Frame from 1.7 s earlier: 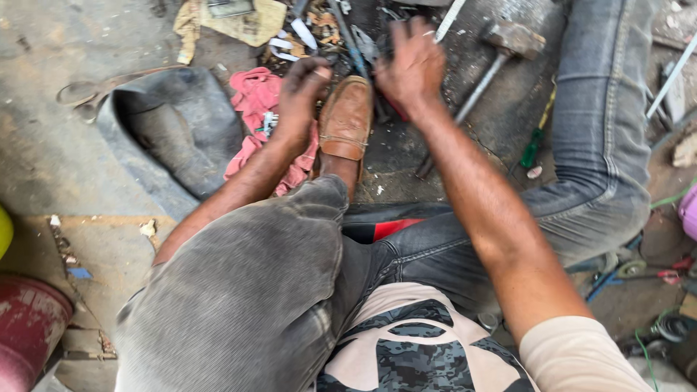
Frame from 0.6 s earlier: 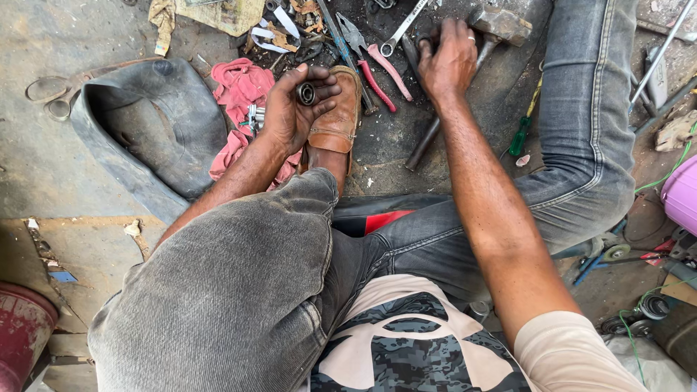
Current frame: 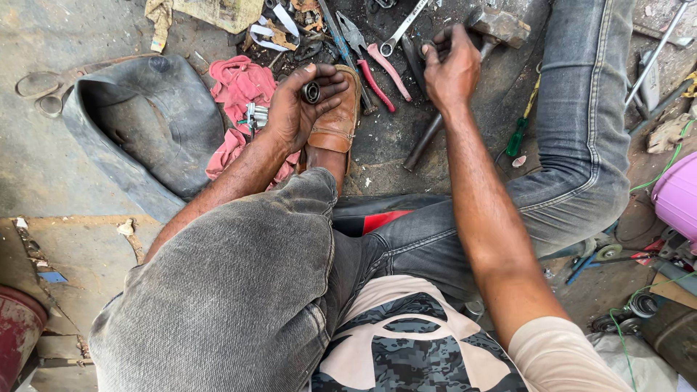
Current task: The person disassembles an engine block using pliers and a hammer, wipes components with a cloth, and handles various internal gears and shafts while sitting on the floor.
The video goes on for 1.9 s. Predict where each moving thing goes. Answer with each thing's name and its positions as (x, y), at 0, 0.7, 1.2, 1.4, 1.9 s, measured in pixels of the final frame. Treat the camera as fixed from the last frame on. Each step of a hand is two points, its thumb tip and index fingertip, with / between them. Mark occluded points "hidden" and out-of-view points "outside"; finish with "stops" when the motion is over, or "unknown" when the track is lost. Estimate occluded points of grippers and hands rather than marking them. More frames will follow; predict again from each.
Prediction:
small dark metal gear shaft: (311, 93) (325, 110) stops
silver ring spanner: (407, 23) (404, 27) (439, 37) (456, 32) (456, 31)
left hand: (307, 66)/(329, 71) (324, 85)/(335, 99) stops
right hand: (430, 42)/(439, 38) (430, 26)/(414, 11) (451, 46)/(438, 39) (453, 71)/(450, 57) (415, 76)/(433, 66)

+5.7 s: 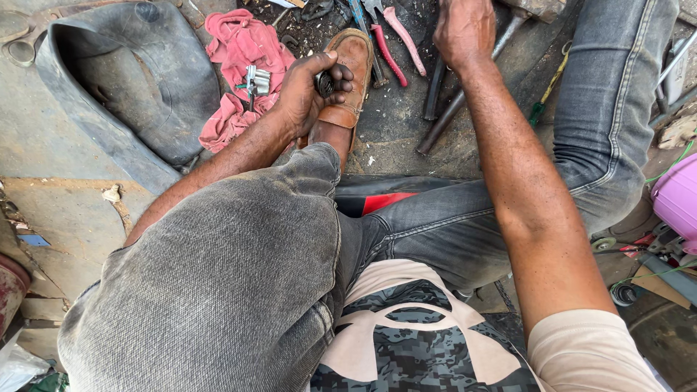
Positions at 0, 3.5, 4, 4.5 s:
left hand: (329, 54)/(335, 74) (334, 66)/(344, 80) (333, 62)/(343, 76) (335, 54)/(353, 66)

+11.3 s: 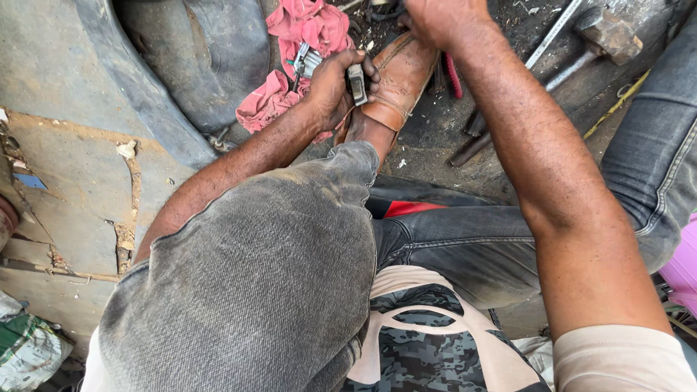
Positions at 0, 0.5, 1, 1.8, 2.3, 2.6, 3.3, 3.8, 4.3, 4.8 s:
small dark metal gear shaft: (356, 84) (357, 84) (357, 79) (340, 71) (341, 61) (408, 23) (488, 40) hidden hidden hidden
pliers with red and pink handles: (452, 74) (452, 74) (452, 74) (452, 74) (452, 74) (452, 74) (452, 74) (452, 74) (452, 74) (448, 50)
left hand: (358, 53)/(368, 69) (358, 53)/(367, 71) (358, 50)/(367, 65) (341, 39)/(348, 53) (338, 29)/(348, 41) outside outside/(471, 9) outside outside (345, 29)/outside

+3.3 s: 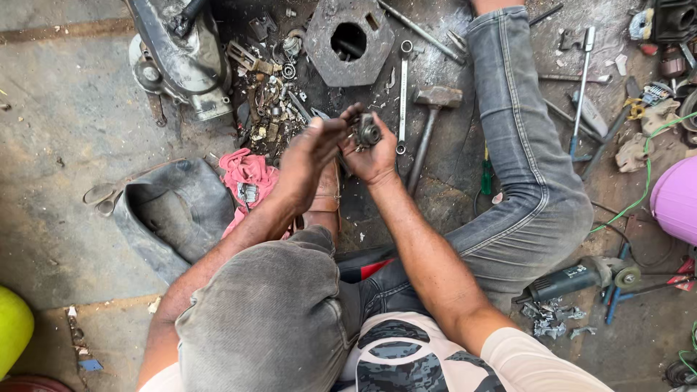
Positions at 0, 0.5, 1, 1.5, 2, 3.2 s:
long bluish steel rod tool: (302, 111) (302, 111) (302, 111) (307, 110) (328, 120) (322, 134)
left hand: (313, 122)/(337, 123) (282, 139)/(301, 135) (268, 149)/(274, 140) (284, 166)/(270, 136) (283, 168)/(279, 146) (279, 167)/(278, 147)
right hand: (377, 108)/(359, 102) outside (372, 68)/(366, 65) (316, 131)/(309, 117) (333, 128)/(335, 109) (341, 116)/(331, 99)

